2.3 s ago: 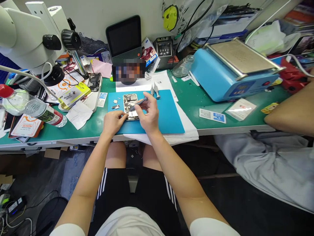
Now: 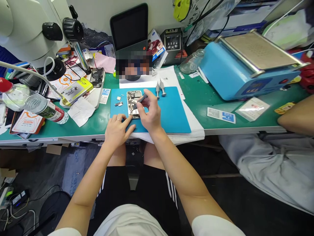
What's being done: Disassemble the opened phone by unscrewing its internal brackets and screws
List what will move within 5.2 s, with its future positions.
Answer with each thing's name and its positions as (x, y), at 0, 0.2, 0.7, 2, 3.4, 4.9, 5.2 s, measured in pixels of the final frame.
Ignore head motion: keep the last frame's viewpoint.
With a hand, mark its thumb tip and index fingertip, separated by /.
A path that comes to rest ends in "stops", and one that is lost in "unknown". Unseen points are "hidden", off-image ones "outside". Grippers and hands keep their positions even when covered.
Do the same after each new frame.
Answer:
dark gray precision screwdriver: (140, 102) (139, 101) (138, 101) (135, 103) (132, 105) stops
right hand: (138, 104)/(142, 90) (137, 105)/(140, 91) (137, 104)/(141, 90) (135, 107)/(135, 94) (130, 108)/(126, 96) (131, 107)/(126, 96) (133, 106)/(128, 95)

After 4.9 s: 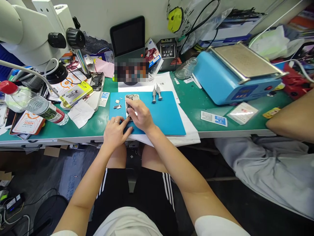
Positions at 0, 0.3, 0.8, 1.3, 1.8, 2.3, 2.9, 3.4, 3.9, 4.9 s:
dark gray precision screwdriver: (130, 108) (130, 108) (130, 107) (130, 107) (130, 107) (129, 108) (129, 107) (146, 99) (147, 95) (152, 99)
right hand: (130, 110)/(124, 100) (131, 109)/(127, 99) (129, 110)/(125, 99) (130, 110)/(126, 100) (131, 109)/(126, 100) (131, 109)/(125, 100) (130, 109)/(125, 101) (146, 101)/(153, 86) (149, 101)/(143, 102) (160, 100)/(157, 99)

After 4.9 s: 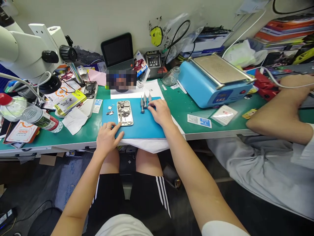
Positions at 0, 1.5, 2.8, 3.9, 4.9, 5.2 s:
silver precision screwdriver: (150, 99) (115, 113) (133, 107) (131, 109) stops
left hand: (123, 131)/(121, 123) (123, 132)/(122, 125) (118, 119)/(119, 115) (119, 119)/(121, 119) stops
right hand: (149, 106)/(147, 105) (118, 116)/(119, 108) (131, 109)/(137, 100) (127, 110)/(131, 104) stops

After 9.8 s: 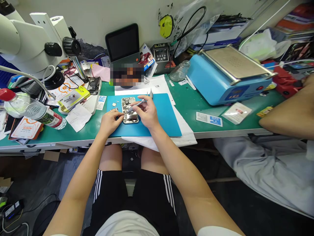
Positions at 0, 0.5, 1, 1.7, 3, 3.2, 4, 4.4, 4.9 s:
silver precision screwdriver: (137, 104) (137, 104) (137, 104) (137, 105) (137, 105) (135, 109) (133, 109) (133, 109) (130, 112)
right hand: (133, 106)/(138, 99) (133, 106)/(138, 98) (133, 106)/(138, 98) (132, 107)/(137, 99) (136, 108)/(141, 96) (133, 112)/(133, 100) (131, 113)/(130, 102) (131, 114)/(130, 103) (128, 116)/(126, 104)

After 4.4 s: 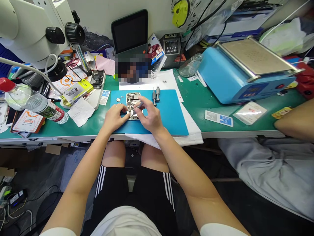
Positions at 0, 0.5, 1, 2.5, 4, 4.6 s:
silver precision screwdriver: (138, 105) (136, 109) (128, 109) stops
right hand: (136, 110)/(135, 98) (133, 112)/(131, 100) (130, 112)/(125, 100) stops

